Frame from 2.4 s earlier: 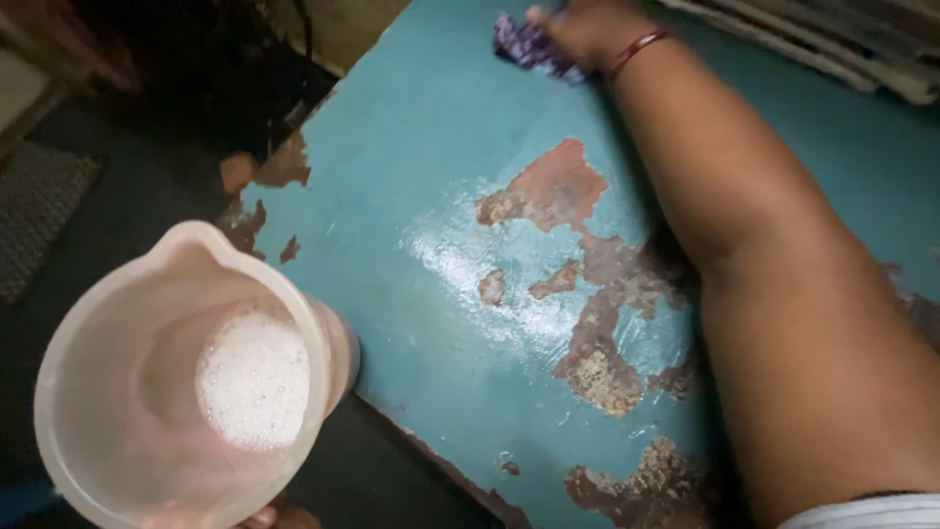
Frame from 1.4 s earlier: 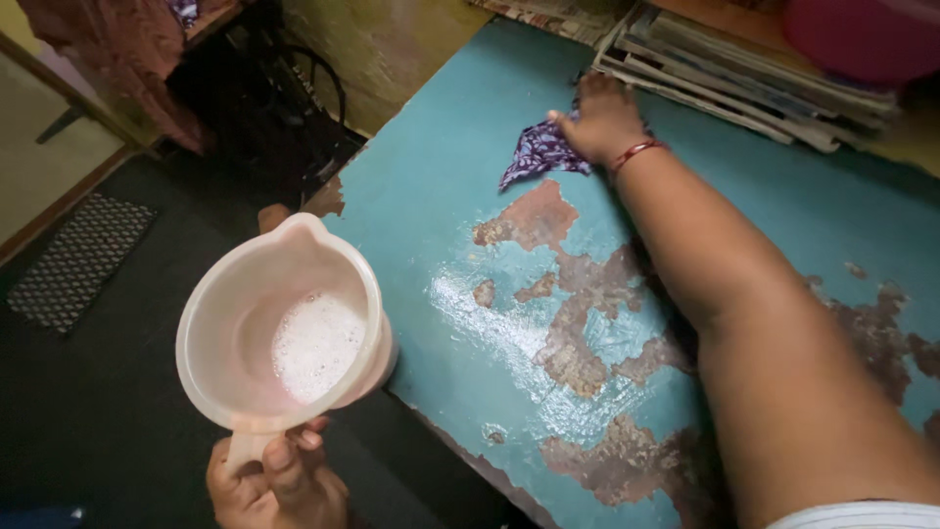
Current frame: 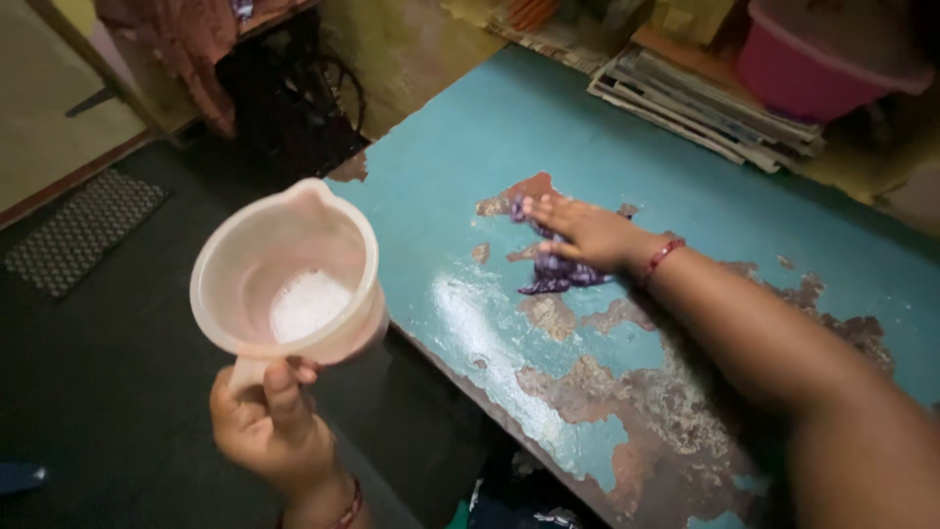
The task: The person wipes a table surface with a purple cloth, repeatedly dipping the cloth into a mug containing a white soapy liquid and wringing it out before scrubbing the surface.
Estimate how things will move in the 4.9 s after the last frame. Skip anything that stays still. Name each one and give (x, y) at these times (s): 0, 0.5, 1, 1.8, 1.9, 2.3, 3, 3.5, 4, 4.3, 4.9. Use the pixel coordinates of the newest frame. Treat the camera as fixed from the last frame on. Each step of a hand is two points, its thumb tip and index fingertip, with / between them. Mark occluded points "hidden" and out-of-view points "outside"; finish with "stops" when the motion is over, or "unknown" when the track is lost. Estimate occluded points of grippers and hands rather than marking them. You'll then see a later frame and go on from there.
translucent plastic mug: (291, 279) (312, 267) (360, 251) (421, 252) (425, 250) (453, 252) (453, 255) (455, 256) (450, 248) (453, 252) (459, 251)
purple patterned cloth: (558, 257) (484, 351) (484, 385) (548, 451) (558, 450) (552, 393) (562, 378) (589, 375) (627, 297) (621, 288) (597, 263)
left hand: (276, 367)/(283, 371) (312, 332)/(312, 336) (365, 300)/(358, 308) (430, 302)/(419, 294) (432, 300)/(422, 295) (447, 302)/(439, 298) (457, 303)/(445, 292) (461, 305)/(448, 291) (456, 303)/(444, 294) (457, 305)/(445, 299) (460, 308)/(450, 305)
right hand: (537, 247)/(524, 207) (441, 354)/(417, 299) (438, 392)/(418, 335) (513, 489)/(472, 415) (526, 469)/(485, 402) (524, 386)/(528, 316) (572, 408)/(568, 382) (627, 345)/(611, 336) (659, 256)/(659, 231) (563, 338)/(568, 281) (552, 268)/(569, 220)

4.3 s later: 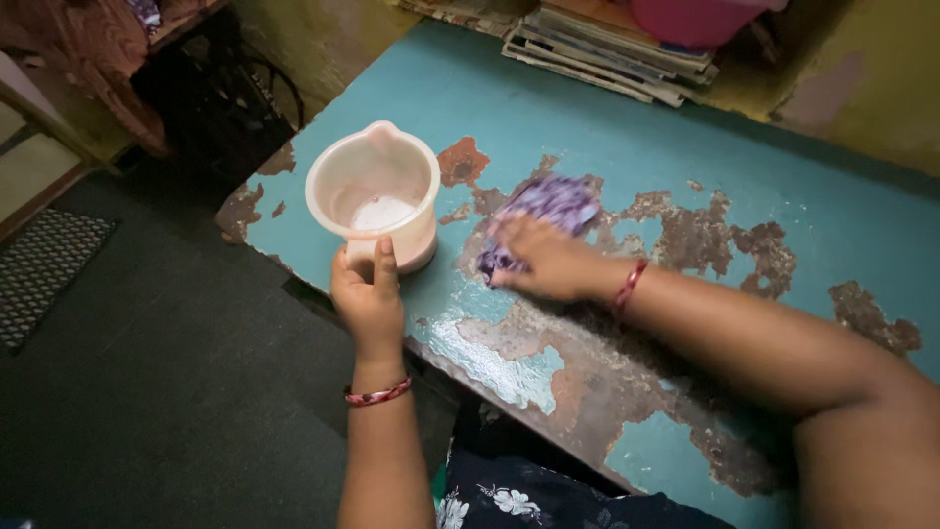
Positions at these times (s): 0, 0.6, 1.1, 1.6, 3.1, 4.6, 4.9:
translucent plastic mug: (376, 195) (383, 195) (394, 186) (403, 181) (336, 175) stops
purple patterned cloth: (543, 217) (524, 201) (542, 195) (510, 166) (478, 159) (477, 147) (465, 167)
left hand: (386, 242)/(377, 241) (390, 245)/(384, 247) (399, 240)/(392, 239) (406, 234)/(399, 237) (367, 227)/(359, 235) (377, 225)/(356, 230) (380, 226)/(357, 227)
right hand: (497, 269)/(499, 220) (482, 209)/(495, 166) (520, 196)/(523, 163) (468, 202)/(480, 157) (435, 198)/(433, 152) (494, 130)/(472, 116) (453, 186)/(446, 165)

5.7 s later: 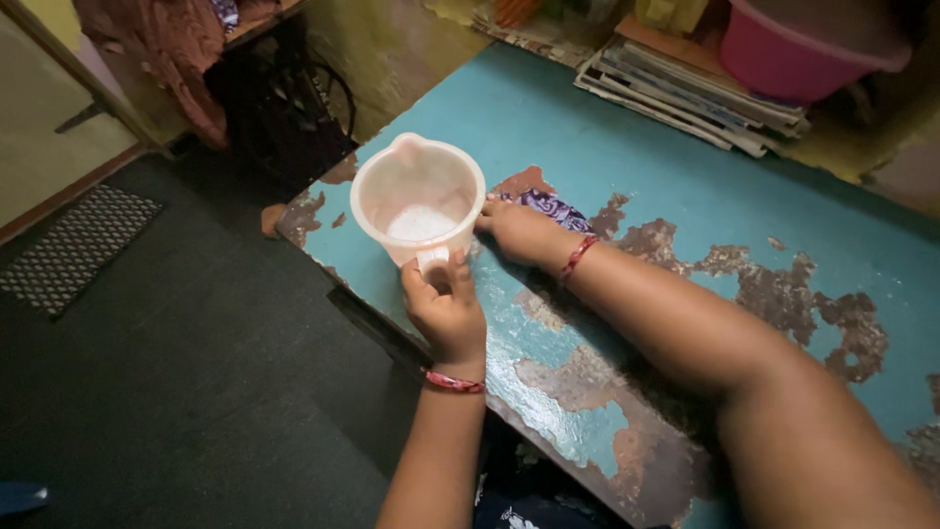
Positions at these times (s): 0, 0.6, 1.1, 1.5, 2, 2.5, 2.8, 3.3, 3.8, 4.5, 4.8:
translucent plastic mug: (419, 203) (421, 201) (426, 204) (425, 205) (425, 201) (428, 199) (430, 202) (434, 201) (435, 206) stops
purple patterned cloth: (543, 210) (556, 217) (553, 203) (569, 200) (606, 247) (601, 242) (635, 248) (627, 262) (615, 289) (615, 303) (617, 298)
left hand: (460, 252)/(439, 253) (461, 251)/(442, 255) (466, 254)/(444, 255) (466, 254)/(444, 258) (468, 248)/(444, 253) (468, 248)/(447, 254) (468, 249)/(447, 254) (476, 248)/(453, 256) stops
right hand: (501, 229)/(476, 210) (546, 228)/(536, 210) (520, 244)/(506, 203) (560, 214)/(526, 197) (554, 265)/(531, 237) (564, 267)/(543, 243) (611, 269)/(572, 241) (588, 288)/(553, 255) (560, 318)/(533, 283) (601, 352)/(558, 320) (584, 334)/(556, 311)

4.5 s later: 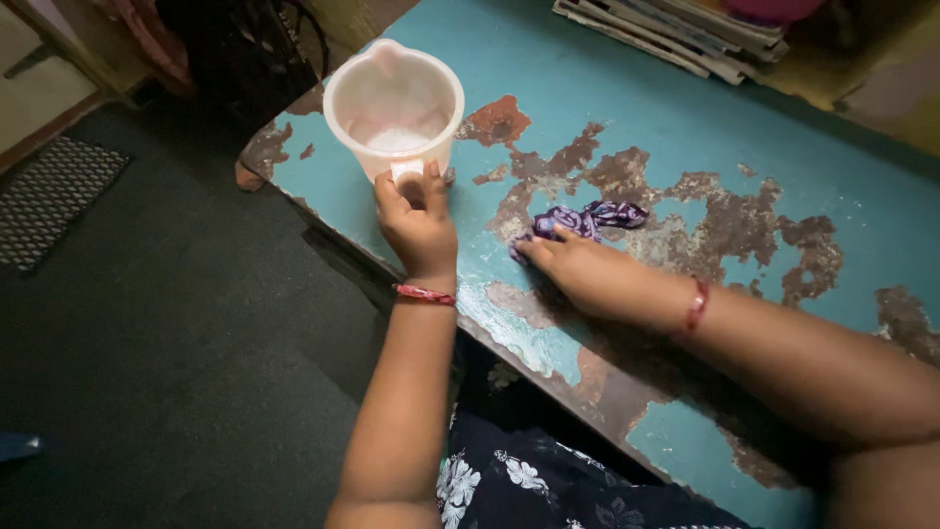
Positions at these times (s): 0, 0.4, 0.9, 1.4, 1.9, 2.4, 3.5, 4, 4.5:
purple patterned cloth: (576, 225) (578, 220) (577, 242) (552, 262) (569, 196) (538, 196) (586, 142) (563, 190) (559, 182)
right hand: (561, 272)/(521, 243) (545, 256)/(519, 235) (583, 210)/(559, 191) (578, 290)/(544, 260) (581, 219)/(561, 191) (556, 204)/(530, 184) (597, 158)/(579, 141) (582, 191)/(559, 177) (589, 181)/(555, 172)

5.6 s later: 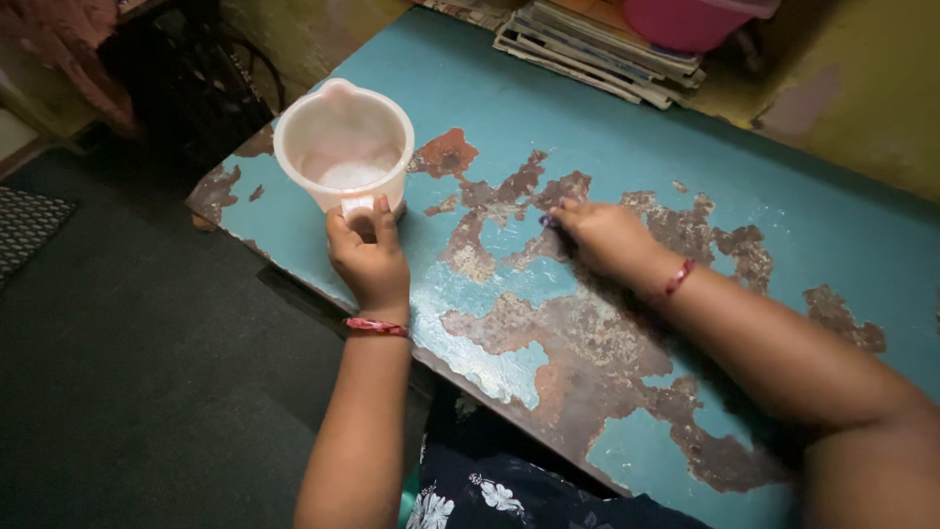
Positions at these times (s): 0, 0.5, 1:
purple patterned cloth: (551, 222) (518, 252) (551, 253)
right hand: (572, 226)/(553, 212) (530, 278)/(504, 262) (580, 264)/(546, 244)

